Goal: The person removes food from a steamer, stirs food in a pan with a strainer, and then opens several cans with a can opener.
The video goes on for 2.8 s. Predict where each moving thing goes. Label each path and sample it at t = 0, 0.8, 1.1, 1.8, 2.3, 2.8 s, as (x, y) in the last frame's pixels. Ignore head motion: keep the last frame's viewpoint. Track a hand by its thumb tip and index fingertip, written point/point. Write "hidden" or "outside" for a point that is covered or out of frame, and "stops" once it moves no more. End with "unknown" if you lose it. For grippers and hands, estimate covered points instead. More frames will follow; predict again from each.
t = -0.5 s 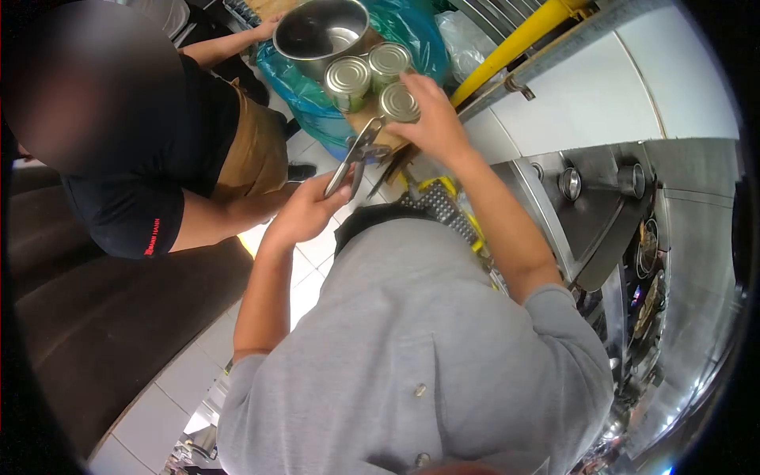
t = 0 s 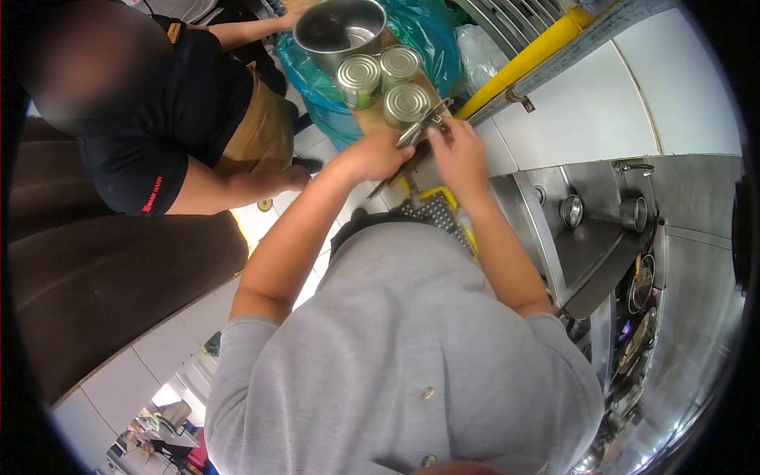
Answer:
left hand: (412, 150)/(405, 151) (429, 138)/(420, 154) (427, 155)/(423, 153) (431, 136)/(419, 151) (430, 132)/(417, 147) (423, 137)/(408, 154)
right hand: (434, 132)/(443, 119) (442, 124)/(446, 115) (436, 126)/(439, 123) (442, 127)/(440, 128) (438, 105)/(443, 112) (440, 119)/(447, 114)

